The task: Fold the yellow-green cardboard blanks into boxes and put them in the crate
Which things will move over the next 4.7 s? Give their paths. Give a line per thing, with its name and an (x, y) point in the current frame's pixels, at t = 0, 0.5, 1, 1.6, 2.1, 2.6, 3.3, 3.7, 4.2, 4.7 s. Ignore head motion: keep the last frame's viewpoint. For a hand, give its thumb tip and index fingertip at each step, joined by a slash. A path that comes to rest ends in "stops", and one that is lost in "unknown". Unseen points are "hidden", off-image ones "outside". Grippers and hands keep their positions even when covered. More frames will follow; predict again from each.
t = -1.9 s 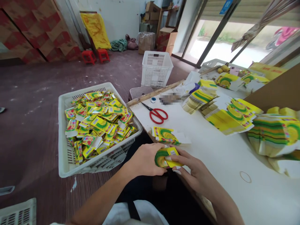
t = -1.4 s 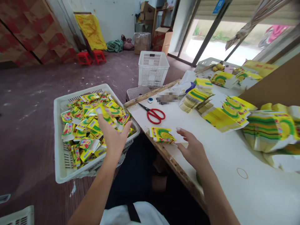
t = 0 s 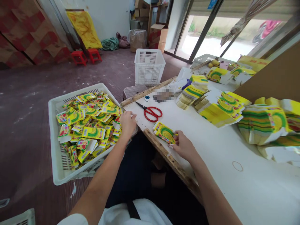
yellow-green cardboard box: (166, 133) (164, 131) (150, 141) (159, 147) (166, 151) (165, 152) (161, 147) (161, 144) stops
left hand: (136, 115)/(137, 116) (159, 141)/(156, 132) (139, 132)/(151, 135) (167, 165)/(161, 136) (168, 160)/(165, 135) (168, 162)/(164, 136) (169, 160)/(164, 136) (168, 156)/(162, 135) (168, 158)/(162, 137) (167, 158)/(161, 133)
right hand: (171, 145)/(173, 134) (167, 145)/(176, 132) (153, 153)/(154, 146) (172, 153)/(161, 153) (171, 145)/(165, 135) unknown

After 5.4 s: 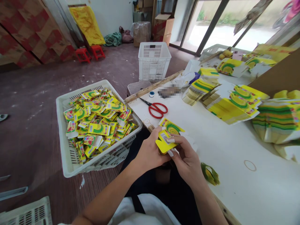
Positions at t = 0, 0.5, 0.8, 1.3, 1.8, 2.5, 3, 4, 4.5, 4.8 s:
yellow-green cardboard box: (172, 127) (172, 127) (172, 127) (172, 127) (172, 127) (172, 127) (172, 127) (172, 130) (174, 132) (199, 122)
left hand: (171, 155)/(170, 132) (172, 156)/(168, 130) (173, 154)/(165, 129) (175, 154)/(165, 131) (169, 154)/(166, 136) (160, 152)/(161, 136) (157, 157)/(160, 139) (149, 139)/(146, 130) (154, 142)/(153, 134) (157, 145)/(155, 136)
right hand: (169, 148)/(168, 143) (169, 148)/(169, 143) (170, 149)/(169, 143) (185, 140)/(184, 132) (171, 150)/(168, 134) (169, 150)/(168, 133) (170, 154)/(166, 148) (181, 141)/(179, 131) (178, 143)/(182, 132) (191, 136)/(206, 132)

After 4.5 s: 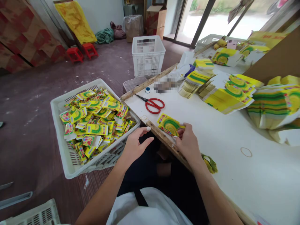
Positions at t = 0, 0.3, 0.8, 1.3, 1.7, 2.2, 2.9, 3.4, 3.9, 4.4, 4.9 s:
yellow-green cardboard box: (172, 126) (194, 114) (149, 134) (141, 135) (140, 135) (141, 135) (142, 134) (142, 134) (140, 135) (141, 133) (146, 138)
left hand: (152, 138)/(150, 130) (155, 140)/(153, 132) (162, 140)/(165, 137) (143, 129)/(150, 130) (143, 127)/(149, 132) (144, 129)/(148, 134) (148, 128)/(149, 135) (147, 128)/(150, 136) (136, 129)/(147, 135) (126, 128)/(145, 132) (134, 125)/(146, 130)
right hand: (176, 136)/(179, 126) (188, 128)/(203, 123) (160, 146)/(163, 136) (155, 152)/(153, 143) (153, 153)/(152, 144) (150, 153)/(150, 143) (153, 153)/(152, 144) (153, 152)/(150, 146) (147, 151)/(146, 148) (149, 150)/(145, 144) (149, 150)/(146, 139)

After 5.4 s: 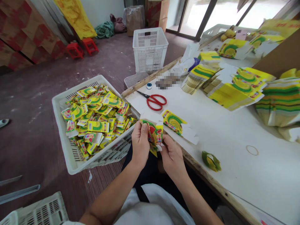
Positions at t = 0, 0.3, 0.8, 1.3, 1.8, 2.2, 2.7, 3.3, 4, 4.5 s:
yellow-green cardboard box: (153, 133) (156, 133) (157, 134) (155, 133) (153, 131) (153, 131) (154, 132) (154, 131) (147, 131) (141, 133)
left hand: (146, 122)/(147, 131) (148, 123)/(149, 131) (149, 123)/(149, 133) (154, 124)/(152, 126) (162, 126)/(154, 124) (162, 127)/(155, 123) (163, 128)/(155, 124) (162, 128)/(155, 125) (144, 130)/(152, 131) (123, 130)/(148, 122)
right hand: (160, 143)/(153, 143) (159, 142)/(160, 149) (159, 141)/(156, 146) (160, 144)/(158, 147) (155, 145)/(155, 145) (155, 145)/(155, 144) (155, 145)/(155, 145) (155, 145)/(155, 145) (155, 149)/(151, 145) (156, 146)/(159, 136)

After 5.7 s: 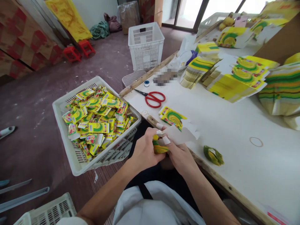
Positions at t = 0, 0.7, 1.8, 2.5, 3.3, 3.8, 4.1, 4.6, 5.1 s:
yellow-green cardboard box: (160, 144) (154, 139) hidden hidden hidden hidden hidden hidden hidden
yellow-green cardboard box: (174, 117) (174, 117) (173, 118) (145, 131) (162, 140) (161, 140) (159, 140) (157, 139) (123, 120)
left hand: (163, 151)/(160, 132) (154, 146)/(153, 132) (146, 128)/(136, 118) (138, 127)/(142, 123) (166, 150)/(161, 130) (163, 151)/(162, 133) (165, 151)/(161, 131) (156, 149)/(158, 133) (136, 129)/(120, 116)
right hand: (163, 135)/(156, 129) (161, 143)/(155, 126) (180, 129)/(180, 120) (153, 145)/(153, 136) (172, 133)/(183, 116) (168, 134)/(163, 122) (164, 142)/(154, 132) (168, 144)/(156, 139) (176, 129)/(178, 116)

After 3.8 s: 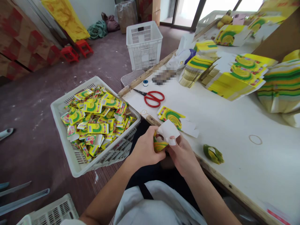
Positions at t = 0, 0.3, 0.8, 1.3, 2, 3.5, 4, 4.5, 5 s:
yellow-green cardboard box: (161, 140) (158, 140) (157, 139) (122, 120) (114, 123) stops
yellow-green cardboard box: (172, 117) (172, 117) (172, 117) (172, 117) (151, 128) (149, 149) (161, 148) (160, 141) (160, 141)
left hand: (163, 150)/(161, 133) (165, 150)/(160, 130) (156, 149)/(157, 132) (135, 129)/(118, 116) (148, 130)/(148, 119) unknown
right hand: (167, 134)/(162, 121) (164, 142)/(154, 132) (167, 143)/(155, 139) (176, 128)/(177, 115) (164, 140)/(169, 125) (168, 142)/(155, 147) (163, 134)/(154, 125) (168, 141)/(157, 131) (165, 146)/(151, 139)

